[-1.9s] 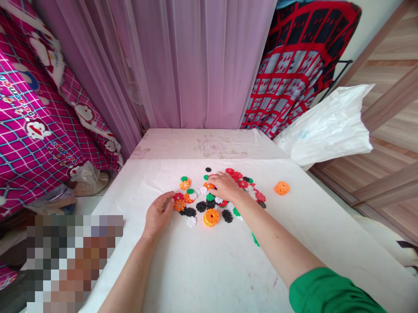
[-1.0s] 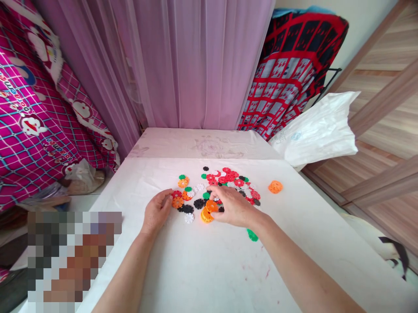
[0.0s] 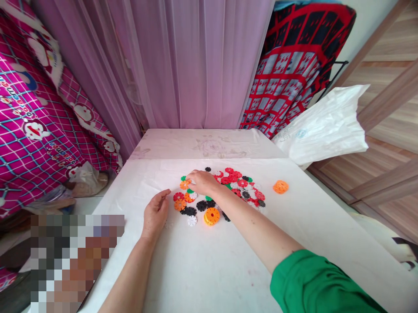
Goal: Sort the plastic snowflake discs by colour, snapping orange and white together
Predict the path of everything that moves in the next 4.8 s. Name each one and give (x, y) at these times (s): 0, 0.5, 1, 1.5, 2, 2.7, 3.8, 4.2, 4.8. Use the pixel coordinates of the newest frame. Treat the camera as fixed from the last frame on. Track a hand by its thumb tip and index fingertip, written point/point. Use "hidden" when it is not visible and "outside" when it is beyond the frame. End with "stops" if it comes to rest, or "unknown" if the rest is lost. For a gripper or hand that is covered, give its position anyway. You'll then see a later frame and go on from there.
orange snowflake disc: (185, 185) (196, 181) (214, 210) (214, 213) (213, 213) (211, 213) (211, 213) (211, 213) hidden
orange snowflake disc: (180, 204) (180, 204) (180, 204) (180, 204) (180, 204) (180, 204) (180, 204) (177, 202) (210, 208)
left hand: (167, 197)/(170, 192) (169, 197)/(171, 192) (169, 198)/(171, 192) (170, 197)/(172, 193) (169, 197)/(171, 193) (169, 198)/(170, 194) (175, 200)/(177, 195) (181, 206)/(179, 197) (210, 212)/(210, 200)
right hand: (188, 185)/(186, 182) (195, 185)/(198, 181) (217, 218)/(211, 208) (217, 220)/(211, 210) (218, 221)/(213, 210) (226, 211)/(221, 216) (256, 199)/(250, 197) (259, 206)/(252, 203) (254, 207)/(247, 205)

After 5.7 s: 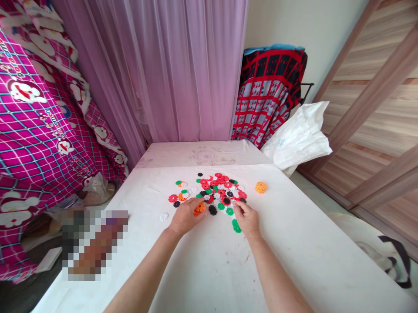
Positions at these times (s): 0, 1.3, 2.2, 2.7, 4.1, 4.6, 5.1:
orange snowflake disc: hidden (180, 196) (193, 201) (198, 207) stops
orange snowflake disc: (180, 185) (180, 185) (180, 185) (180, 185) hidden hidden (168, 188)
left hand: (204, 211)/(206, 200) (186, 197)/(182, 194) (194, 205)/(193, 198) (198, 212)/(197, 202) (180, 188)/(177, 187) (178, 190)/(175, 189) (170, 189)/(171, 189)

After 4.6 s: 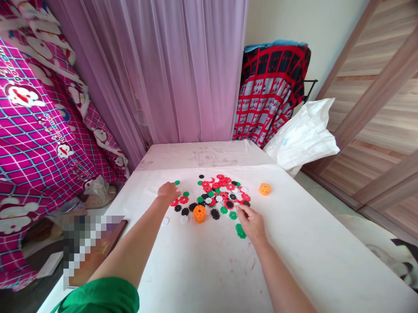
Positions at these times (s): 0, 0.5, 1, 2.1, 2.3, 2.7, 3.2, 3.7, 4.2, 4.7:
orange snowflake disc: hidden (168, 191) (195, 205) (200, 212) hidden hidden hidden hidden hidden hidden
left hand: (179, 193)/(175, 192) (170, 192)/(172, 192) (196, 203)/(196, 205) (200, 203)/(199, 203) (210, 221)/(208, 200) (207, 214)/(211, 208) (199, 223)/(196, 208) (196, 223)/(196, 209) (179, 213)/(180, 206) (179, 214)/(180, 207)
right hand: (237, 208)/(234, 209) (237, 208)/(234, 209) (237, 208)/(235, 209) (237, 208)/(235, 209) (238, 207)/(235, 208) (238, 208)/(235, 209) (212, 221)/(209, 224) (205, 223)/(205, 211) (200, 220)/(203, 203) (201, 220)/(206, 201)

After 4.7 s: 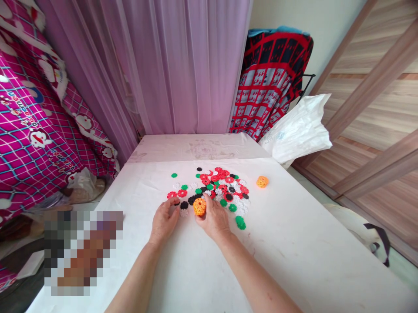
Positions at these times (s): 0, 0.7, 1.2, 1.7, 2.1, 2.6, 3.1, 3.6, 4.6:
stack of orange snowflake discs: (200, 207) (208, 204) (250, 193) (256, 188) (256, 188) (254, 184) (253, 180) stops
right hand: (200, 213)/(204, 194) (208, 211)/(211, 193) (247, 200)/(254, 187) (252, 192)/(262, 183) (262, 203)/(258, 200) (257, 196)/(252, 194) (257, 190)/(253, 187) (250, 182)/(243, 173) (258, 182)/(247, 177)

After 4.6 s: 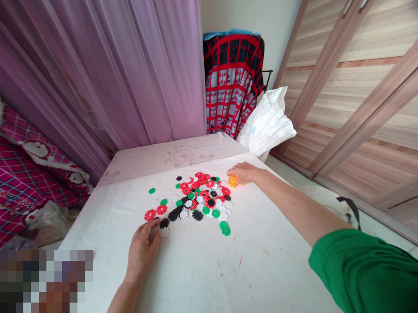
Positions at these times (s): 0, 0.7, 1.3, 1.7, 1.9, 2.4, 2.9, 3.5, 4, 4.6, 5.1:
pile of mixed-colour snowflake discs: (197, 198) (197, 198) (197, 198) (197, 198) (197, 198) (197, 198) (197, 198) (191, 197) (185, 202) (180, 199) (179, 196)
left hand: (158, 229)/(160, 221) (158, 229)/(160, 221) (157, 229)/(160, 221) (158, 230)/(160, 221) (158, 229)/(160, 221) (158, 229)/(161, 221) (159, 229)/(161, 221) (168, 228)/(163, 212) (192, 234)/(180, 209) (204, 229)/(190, 206) (182, 218)/(171, 204)
right hand: (238, 181)/(228, 178) (236, 184)/(228, 177) (235, 186)/(225, 175) (234, 185)/(225, 177) (234, 177)/(227, 167) (240, 187)/(237, 189) (240, 185)/(238, 188) (199, 205)/(205, 191) (203, 180)/(205, 175) (208, 193)/(209, 184) (206, 201)/(205, 191)

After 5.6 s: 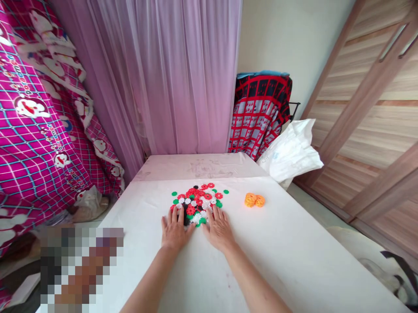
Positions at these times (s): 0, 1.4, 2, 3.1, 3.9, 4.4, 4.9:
white snowflake disc: hidden (219, 226) (219, 226) (224, 212) stops
left hand: (193, 222)/(182, 207) (191, 229)/(187, 213) (187, 230)/(188, 217) (187, 226)/(186, 214) (182, 221)/(182, 212) stops
right hand: (203, 224)/(207, 208) (225, 220)/(220, 214) (224, 225)/(219, 221) (227, 215)/(224, 210) (227, 214)/(225, 216) (230, 212)/(228, 215) (226, 218)/(225, 208)

